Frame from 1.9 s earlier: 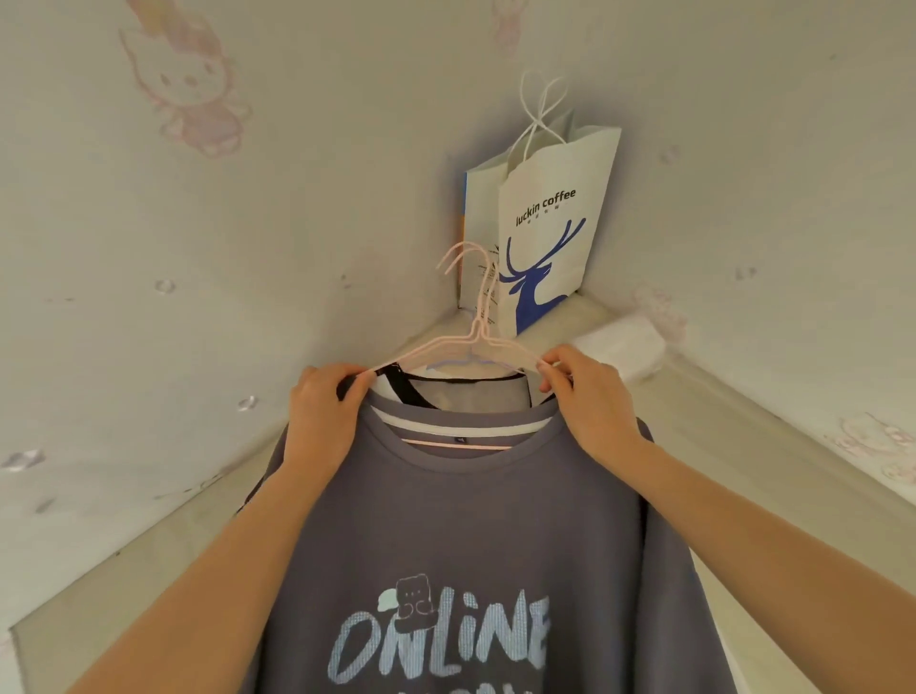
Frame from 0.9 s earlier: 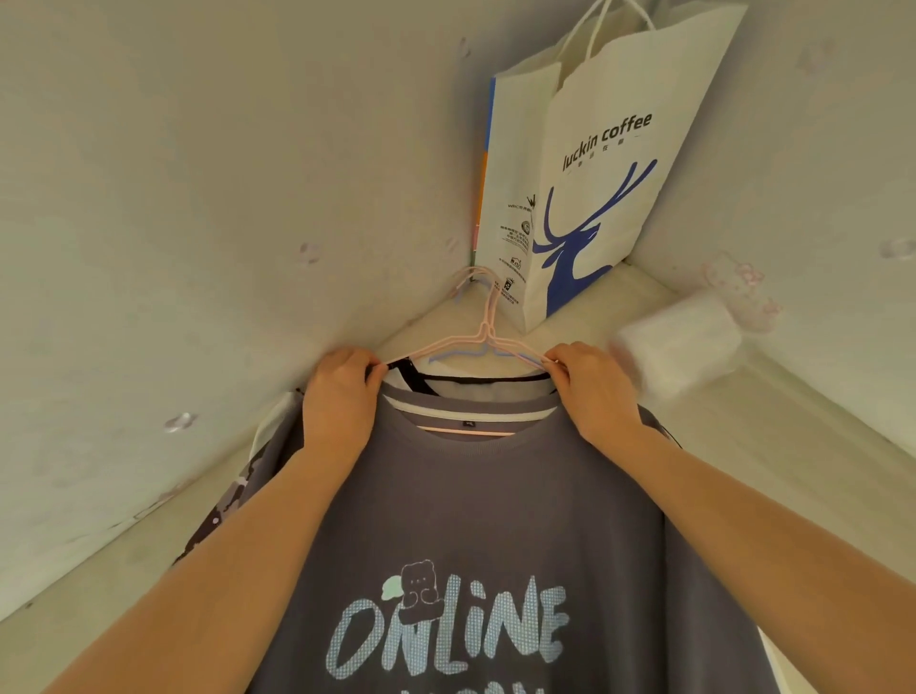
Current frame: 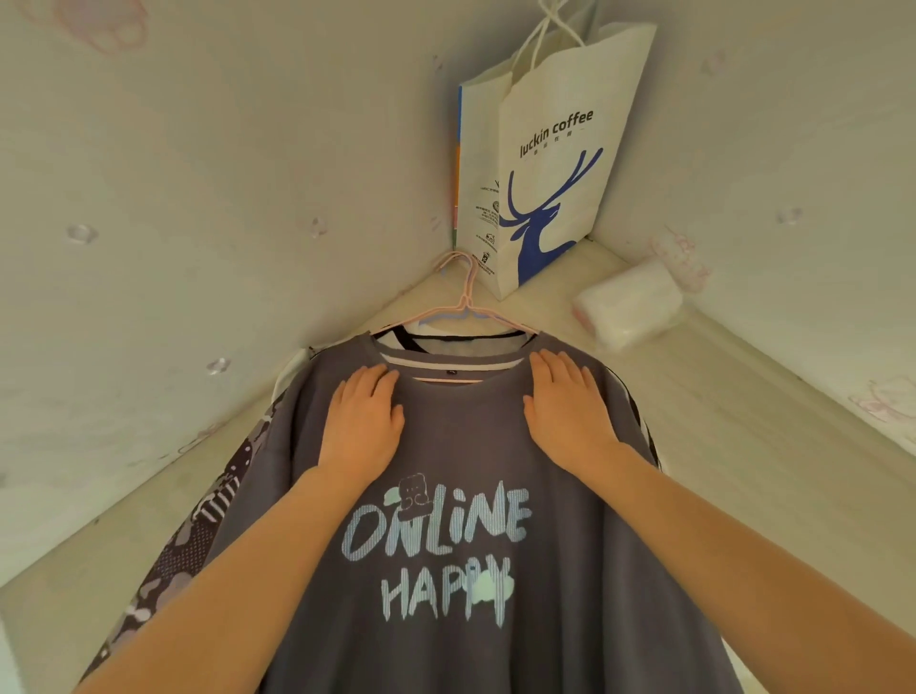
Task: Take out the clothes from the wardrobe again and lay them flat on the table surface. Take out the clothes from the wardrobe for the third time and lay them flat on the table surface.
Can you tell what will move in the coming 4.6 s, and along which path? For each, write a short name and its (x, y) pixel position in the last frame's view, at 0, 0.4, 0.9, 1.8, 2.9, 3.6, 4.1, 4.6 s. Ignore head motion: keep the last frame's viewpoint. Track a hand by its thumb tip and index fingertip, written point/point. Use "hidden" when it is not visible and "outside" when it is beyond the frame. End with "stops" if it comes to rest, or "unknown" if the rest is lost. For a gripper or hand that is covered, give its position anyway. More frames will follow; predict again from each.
left hand: (394, 404)/(389, 371) (403, 560)/(408, 524) outside outside unknown
right hand: (529, 393)/(538, 351) (513, 564)/(526, 503) outside unknown

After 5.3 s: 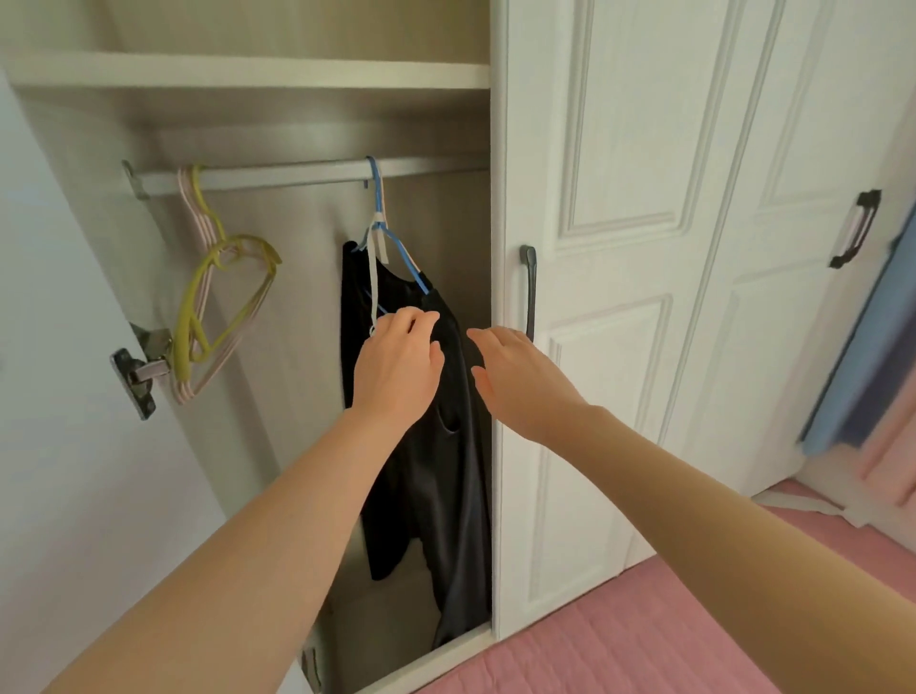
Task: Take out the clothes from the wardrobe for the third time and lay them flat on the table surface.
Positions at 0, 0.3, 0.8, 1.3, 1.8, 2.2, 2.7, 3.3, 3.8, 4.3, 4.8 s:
black drawstring pants on blue hanger: (437, 458) (437, 458) (423, 449) (388, 442) (390, 419) (387, 413) (402, 489) (433, 639) outside hidden hidden
black T-shirt on pink hanger: (384, 501) (384, 501) (384, 501) (434, 419) (440, 413) (442, 406) (460, 469) (419, 462) (513, 682) hidden hidden
left hand: (434, 340)/(430, 310) (434, 309)/(434, 277) (415, 315)/(403, 298) (379, 278)/(367, 259) (376, 251)/(383, 247) (361, 231)/(369, 223) (345, 296)/(355, 299) (301, 370)/(302, 360) unknown
right hand: (470, 363)/(468, 330) (454, 320)/(450, 286) (421, 312)/(437, 299) (416, 293)/(418, 275) (417, 276)/(407, 274) (424, 270)/(406, 260) (427, 337)/(404, 329) (435, 431)/(390, 428) unknown

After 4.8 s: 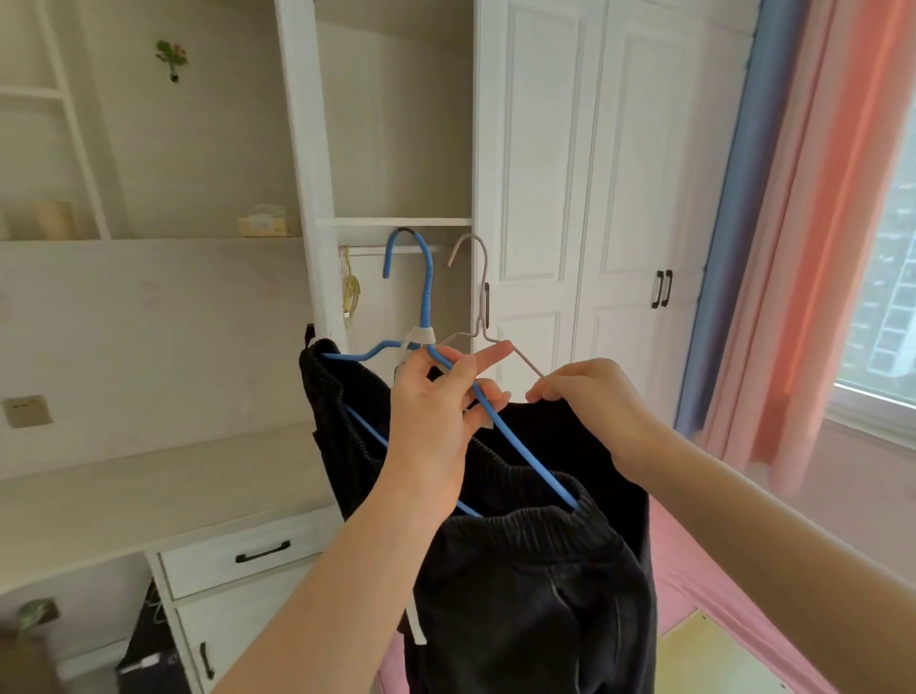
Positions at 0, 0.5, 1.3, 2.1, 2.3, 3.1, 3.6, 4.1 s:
black drawstring pants on blue hanger: (522, 608) outside outside hidden hidden outside outside outside
black T-shirt on pink hanger: (572, 458) (560, 493) outside outside outside outside outside outside
left hand: (475, 356)/(467, 358) (395, 404)/(386, 380) outside unknown
right hand: (540, 391)/(528, 396) (518, 431)/(498, 443) outside outside outside outside outside outside

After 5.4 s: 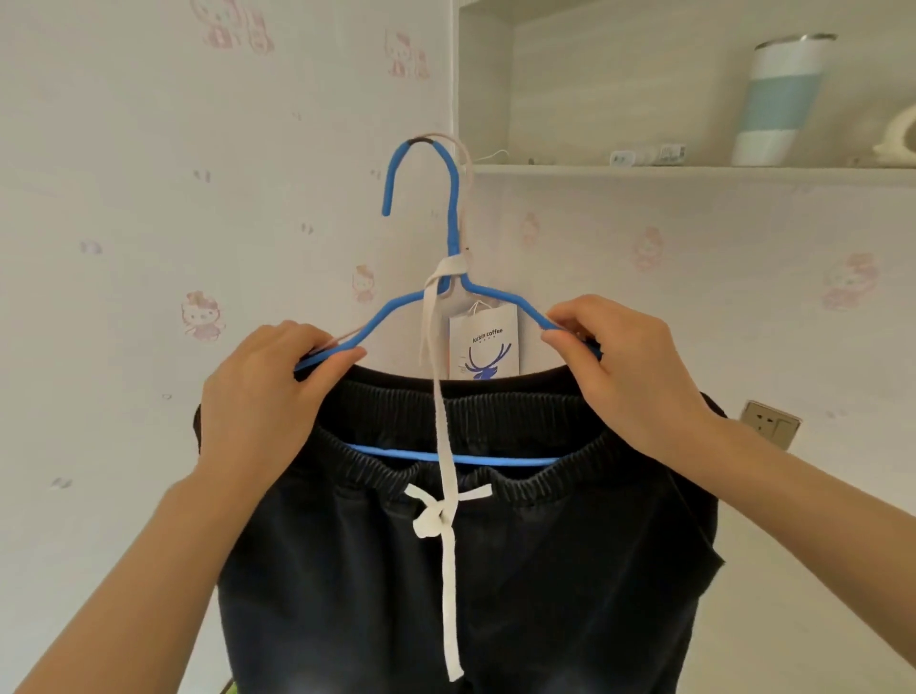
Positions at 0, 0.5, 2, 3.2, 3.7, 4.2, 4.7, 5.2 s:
black drawstring pants on blue hanger: (458, 587) (416, 441) (428, 550) (452, 541) (453, 548) (443, 574) stops
black T-shirt on pink hanger: (479, 386) (441, 290) (447, 455) (461, 448) (466, 448) (497, 500) (543, 577) outside
left hand: (356, 347)/(333, 363) (347, 249)/(330, 263) (376, 418)/(374, 419) (402, 421)/(399, 420) (405, 420)/(402, 419) (426, 440)/(420, 425) (426, 516)/(422, 492) (364, 597)/(376, 563)
right hand: (548, 330)/(544, 322) (476, 240)/(477, 241) (473, 423)/(476, 418) (493, 416)/(496, 415) (493, 420)/(497, 415) (497, 433)/(502, 418) (488, 501)/(497, 481) (453, 590)/(471, 565)

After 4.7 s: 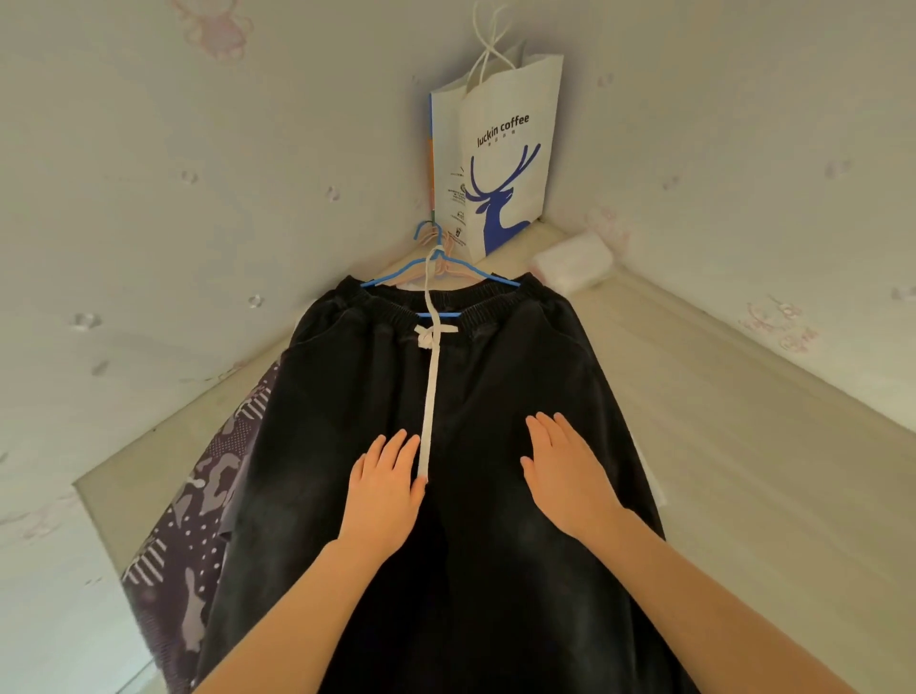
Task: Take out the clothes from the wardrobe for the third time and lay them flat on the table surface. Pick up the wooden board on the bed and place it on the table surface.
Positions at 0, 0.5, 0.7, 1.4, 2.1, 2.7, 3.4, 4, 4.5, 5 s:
black T-shirt on pink hanger: (576, 493) (671, 647) (671, 647) (671, 647) (671, 647) hidden hidden hidden hidden hidden
left hand: (423, 472)/(412, 429) (341, 641)/(353, 577) (332, 685)/(344, 617) outside unknown
right hand: (522, 452)/(532, 410) (485, 635)/(507, 578) outside/(518, 649) outside unknown

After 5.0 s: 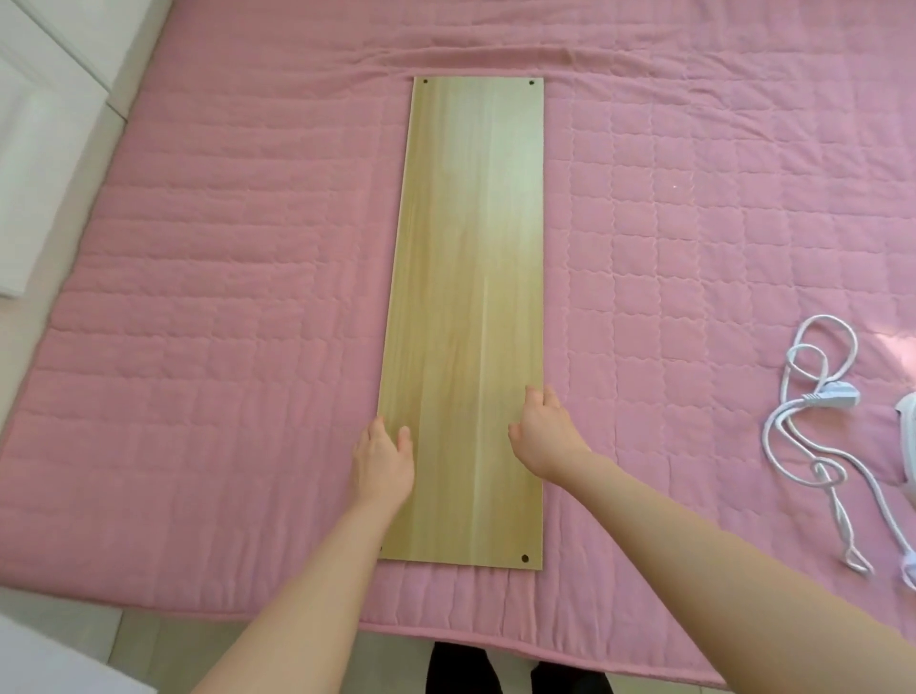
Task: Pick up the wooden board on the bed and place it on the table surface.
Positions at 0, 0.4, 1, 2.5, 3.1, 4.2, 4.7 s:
long wooden board: (469, 308) (473, 312) (459, 383) (420, 519) (419, 530) (485, 566) outside
left hand: (400, 429)/(375, 417) (397, 429)/(368, 422) (387, 524)/(348, 511) (363, 512)/(340, 491) (363, 560)/(347, 517) (468, 677)/(436, 601) outside
right hand: (521, 424)/(534, 390) (516, 427)/(522, 412) (506, 530)/(533, 478) (491, 556)/(494, 517) (459, 516)/(400, 471) (503, 515)/(468, 537) outside

